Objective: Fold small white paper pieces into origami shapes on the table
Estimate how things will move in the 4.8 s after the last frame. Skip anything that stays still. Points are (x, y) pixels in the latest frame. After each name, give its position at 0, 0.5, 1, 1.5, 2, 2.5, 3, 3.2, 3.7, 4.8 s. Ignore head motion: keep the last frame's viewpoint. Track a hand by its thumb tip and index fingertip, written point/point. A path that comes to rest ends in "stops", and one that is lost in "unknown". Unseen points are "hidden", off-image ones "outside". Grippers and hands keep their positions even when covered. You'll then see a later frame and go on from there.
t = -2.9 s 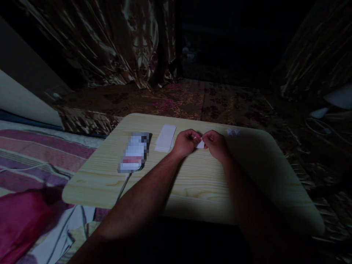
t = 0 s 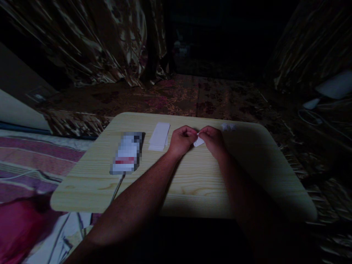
left hand: (198, 136)/(196, 134) (198, 136)/(195, 134) (198, 139)/(196, 136) (197, 132)/(193, 134) (196, 131)/(192, 133) (193, 128)/(191, 131) (195, 132)/(191, 132) stops
right hand: (200, 135)/(200, 135) (198, 135)/(198, 135) (199, 137)/(198, 138) (200, 132)/(200, 133) (200, 131)/(199, 133) (205, 129)/(204, 131) (201, 131)/(201, 132) stops

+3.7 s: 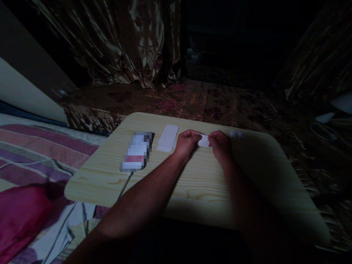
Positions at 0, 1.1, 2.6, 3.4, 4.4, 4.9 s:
left hand: (202, 136)/(200, 137) (201, 137)/(200, 137) (203, 140)/(200, 142) (202, 141)/(201, 142) (201, 142)/(201, 144) (206, 142)/(202, 143)

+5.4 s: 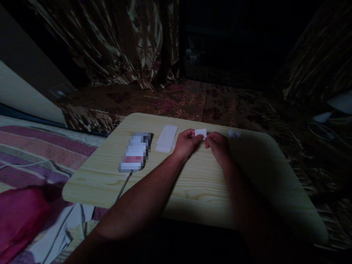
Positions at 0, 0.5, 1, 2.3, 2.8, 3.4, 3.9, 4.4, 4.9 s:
small folded white paper: (201, 134) (201, 138) (199, 137) (201, 140) (202, 140) (202, 141) stops
left hand: (204, 136)/(198, 137) (204, 140)/(199, 141) (202, 139)/(198, 140) (204, 141)/(201, 142) (204, 142)/(201, 144) (206, 143)/(202, 144) stops

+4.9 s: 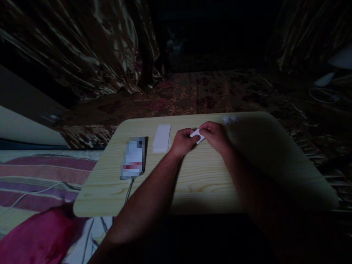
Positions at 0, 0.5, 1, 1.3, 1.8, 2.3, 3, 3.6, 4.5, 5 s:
left hand: (200, 137)/(197, 138) (201, 137)/(197, 138) (200, 133)/(196, 136) (197, 131)/(193, 133) (196, 130)/(192, 130) (196, 132)/(193, 128) (196, 133)/(195, 132) stops
right hand: (200, 131)/(199, 130) (200, 130)/(200, 130) (200, 126)/(201, 130) (209, 124)/(214, 132) (208, 120)/(210, 126) (200, 127)/(199, 128) (199, 132)/(198, 131) stops

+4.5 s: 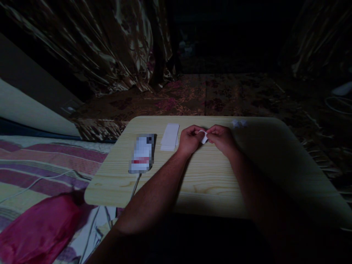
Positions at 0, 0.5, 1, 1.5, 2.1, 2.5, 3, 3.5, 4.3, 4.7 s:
left hand: (205, 133)/(205, 132) (205, 134)/(204, 133) (204, 133)/(203, 131) (205, 133)/(204, 132) (205, 132)/(204, 132) (203, 133)/(204, 131) (202, 131)/(203, 130) (202, 132)/(202, 127) stops
right hand: (207, 135)/(207, 134) (207, 135)/(207, 133) (207, 134)/(208, 133) (208, 134)/(208, 132) (207, 135)/(206, 134) (206, 135)/(207, 134) (208, 135)/(207, 133) (209, 131)/(208, 130) (207, 132)/(205, 128) (205, 133)/(204, 127)

